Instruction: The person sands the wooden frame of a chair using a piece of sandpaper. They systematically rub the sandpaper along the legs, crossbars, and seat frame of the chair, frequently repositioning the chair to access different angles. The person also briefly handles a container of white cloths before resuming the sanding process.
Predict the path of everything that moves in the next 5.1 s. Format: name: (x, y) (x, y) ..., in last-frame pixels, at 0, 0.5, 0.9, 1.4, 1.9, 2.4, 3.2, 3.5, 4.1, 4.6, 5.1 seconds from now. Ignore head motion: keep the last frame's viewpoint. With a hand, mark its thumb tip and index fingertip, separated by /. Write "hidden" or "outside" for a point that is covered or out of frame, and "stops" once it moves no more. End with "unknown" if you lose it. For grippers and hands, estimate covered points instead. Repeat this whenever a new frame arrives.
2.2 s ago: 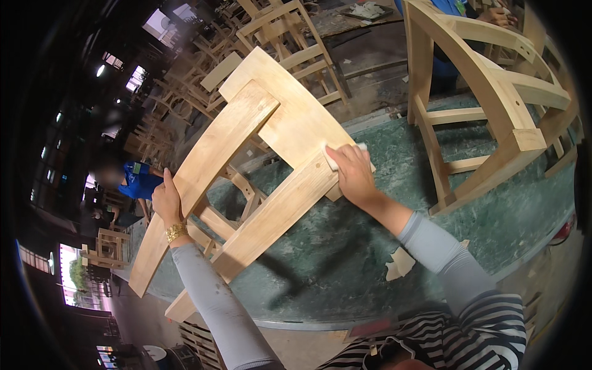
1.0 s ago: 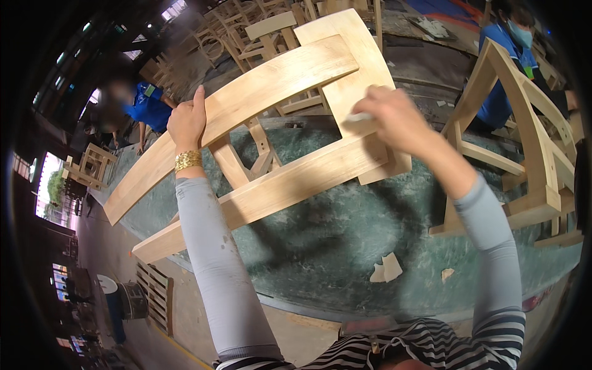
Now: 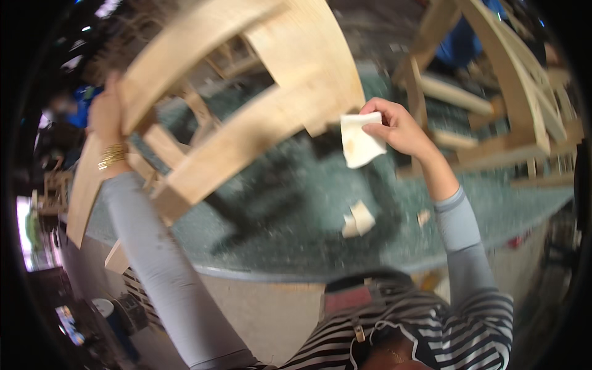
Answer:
light wooden chair frame: (208, 125) (211, 113) (210, 117) (193, 130) (188, 135) (189, 137) (192, 126) (199, 126) (203, 132) (206, 117) (200, 106)
cream rectangular sandpaper piece: (362, 139) (409, 197) stops
folded white sandpaper piece: (363, 216) (363, 216) (371, 196) (261, 78) (276, 80) (273, 82) (284, 78) (298, 64) (291, 72) (347, 117) (342, 107)
left hand: (119, 74)/(114, 89) (107, 81)/(106, 104) (110, 79)/(110, 97) (117, 72)/(116, 92) (111, 71)/(115, 97) (110, 71)/(114, 99) (115, 75)/(116, 91) (114, 75)/(114, 91) (113, 76)/(112, 94) (109, 81)/(111, 101) (103, 83)/(104, 108)
right hand: (369, 135)/(365, 128) (360, 219)/(367, 206) (371, 203)/(370, 175) (288, 74)/(285, 63) (292, 76)/(283, 69) (293, 78)/(291, 73) (306, 73)/(301, 74) (314, 64)/(311, 59) (310, 63)/(307, 62) (344, 115)/(349, 116) (331, 109)/(338, 109)

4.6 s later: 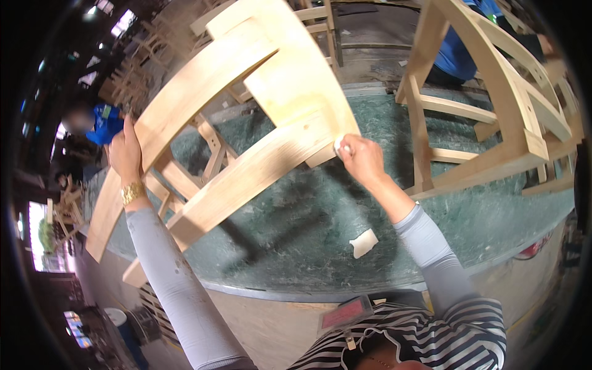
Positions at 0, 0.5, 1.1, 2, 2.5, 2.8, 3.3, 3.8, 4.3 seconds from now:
light wooden chair frame: (217, 148) (212, 137) (199, 134) (208, 163) (208, 177) (202, 178) (193, 182) (180, 208) (180, 238)
folded white sandpaper piece: (340, 146) (332, 136) (268, 185) (373, 105) (341, 49) (359, 81) (343, 252) (350, 253) (349, 254)
left hand: (129, 116)/(132, 132) (124, 117)/(126, 138) (126, 112)/(126, 132) (186, 244)/(173, 249) (167, 250)/(164, 261) (144, 217)/(148, 234) (135, 222)/(139, 225) (128, 245)/(129, 244) (135, 240)/(134, 238)
right hand: (339, 143)/(344, 144) (327, 139)/(333, 138) (270, 178)/(275, 180) (370, 103)/(376, 99) (342, 48)/(350, 49) (362, 89)/(364, 85) (346, 251)/(346, 245) (349, 250)/(347, 246) (348, 256)/(347, 246)

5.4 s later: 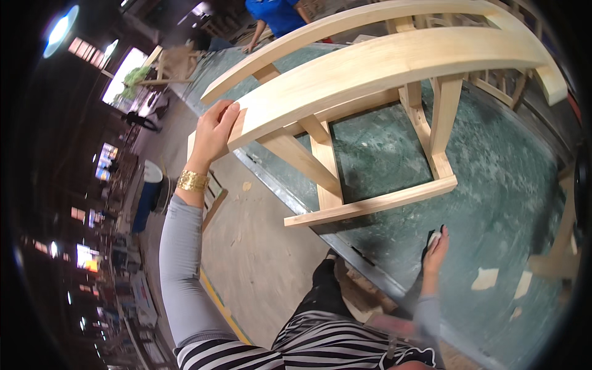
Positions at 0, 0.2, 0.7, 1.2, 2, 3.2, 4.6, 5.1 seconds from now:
light wooden chair frame: (370, 111) (351, 110) (355, 114) (332, 112) (285, 98) (287, 84) stops
cream rectangular sandpaper piece: (524, 284) (524, 284) (524, 284) (524, 284) (524, 284) (524, 284) (460, 318) outside
folded white sandpaper piece: (433, 240) (441, 236) (397, 210) (394, 83) (324, 8) (338, 345) (443, 316) outside
torn cream sandpaper piece: (485, 278) (485, 278) (485, 278) (485, 278) (485, 278) (485, 278) (453, 309) outside
left hand: (237, 107)/(234, 108) (226, 101)/(230, 91) (245, 81)/(250, 56) (229, 96)/(235, 70) (195, 86)/(200, 82) (405, 238)/(415, 235) (445, 315)/(446, 306) outside
right hand: (438, 237)/(444, 227) (446, 233)/(450, 225) (393, 208)/(402, 196) (361, 72)/(372, 68) (303, 12)/(306, 19) (339, 346)/(342, 350) (457, 318)/(459, 310) outside

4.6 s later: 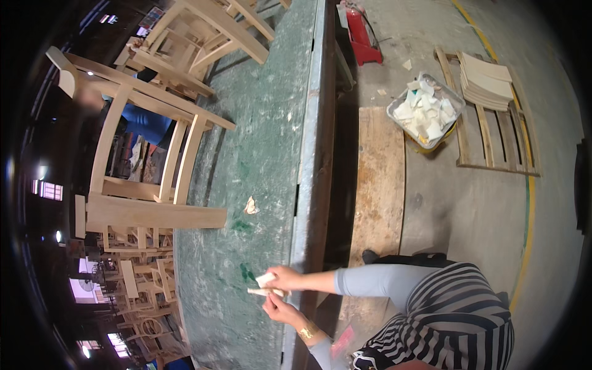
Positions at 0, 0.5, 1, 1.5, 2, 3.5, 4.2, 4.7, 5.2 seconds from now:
cream rectangular sandpaper piece: (265, 279) (379, 231) (477, 116) (464, 75) (415, 99) hidden hidden hidden hidden
folded white sandpaper piece: (276, 291) (391, 247) (478, 121) (466, 78) (425, 99) hidden hidden hidden hidden
torn cream sandpaper piece: (262, 291) (385, 241) (477, 119) (464, 77) (414, 100) hidden hidden hidden hidden
metal tray of white cloths: (426, 111) (426, 111) (426, 111) (426, 118) (418, 144) (421, 113) stops
small bunch of white cloths: hidden hidden hidden hidden hidden (410, 143) (410, 162) (404, 185) (423, 167)
left hand: (271, 294)/(271, 292) (375, 273)/(364, 268) (423, 160)/(411, 165) (413, 156)/(406, 157) (409, 179)/(403, 181) (407, 135)/(404, 138) (406, 155)/(409, 157) (405, 176)/(401, 178) (422, 160)/(417, 162)
right hand: (264, 284)/(266, 279) (386, 235)/(386, 235) (480, 120)/(480, 116) (469, 80)/(469, 78) (430, 117)/(427, 110) (421, 146)/(410, 140) (425, 110)/(424, 107) (431, 146)/(426, 142) (441, 127)/(439, 124)

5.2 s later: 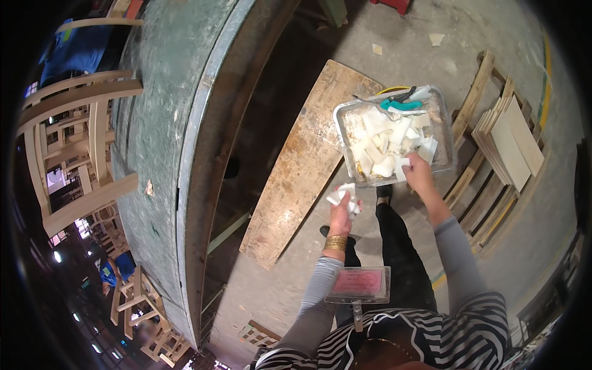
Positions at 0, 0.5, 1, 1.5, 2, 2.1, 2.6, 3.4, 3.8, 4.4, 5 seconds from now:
small crumpled stained scrap: (149, 188) (149, 188) (149, 188) (149, 188) (161, 186) (158, 194) (145, 236) (128, 278) (130, 293) (145, 299) (151, 319)
small bunch of white cloths: (344, 198) (289, 220) (259, 318) (250, 339) (243, 351) (239, 353) (234, 353) (178, 333) (186, 338) (175, 332) (161, 324)
left hand: (347, 192)/(345, 185) (292, 213)/(289, 206) (258, 311)/(254, 308) (240, 343)/(247, 335) (236, 349)/(240, 348) (233, 351)/(236, 351) (234, 365)/(232, 355) (171, 334)/(172, 332) (185, 346)/(186, 342) (168, 322)/(170, 318) (154, 320)/(159, 318)
right hand: (403, 167)/(405, 161) (338, 224)/(327, 218) (370, 147)/(367, 146) (194, 221)/(191, 217) (161, 183)/(159, 184) (163, 182)/(162, 182) (143, 238)/(144, 234) (127, 278)/(125, 275) (126, 290)/(127, 291) (144, 297)/(146, 297) (147, 316)/(148, 316)

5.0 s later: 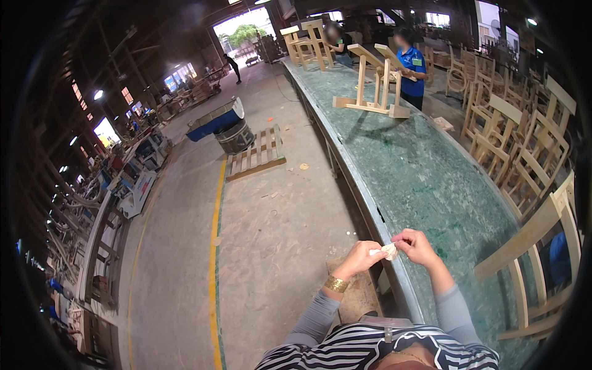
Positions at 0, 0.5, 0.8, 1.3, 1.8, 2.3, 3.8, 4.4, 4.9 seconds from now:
small crumpled stained scrap: (389, 251) (387, 256) (387, 258) (394, 260) (397, 258) (399, 262) (491, 313) (509, 301) (507, 290)
small bunch of white cloths: (375, 253) (370, 252) (369, 253) (374, 264) (377, 260) (378, 254) (474, 284) (448, 291) (444, 284)
left hand: (386, 253)/(382, 252) (383, 252)/(381, 252) (383, 248)/(380, 250) (388, 252)/(391, 254) (390, 250)/(392, 255) (391, 253)/(391, 255) (487, 282)/(489, 279) (460, 277)/(456, 282) (454, 274)/(451, 279)
right hand: (395, 244)/(394, 240) (390, 247)/(391, 248) (388, 244)/(387, 247) (392, 247)/(394, 249) (396, 252)/(393, 250) (395, 251)/(396, 250) (498, 310)/(494, 311) (520, 292)/(511, 301) (514, 290)/(506, 291)

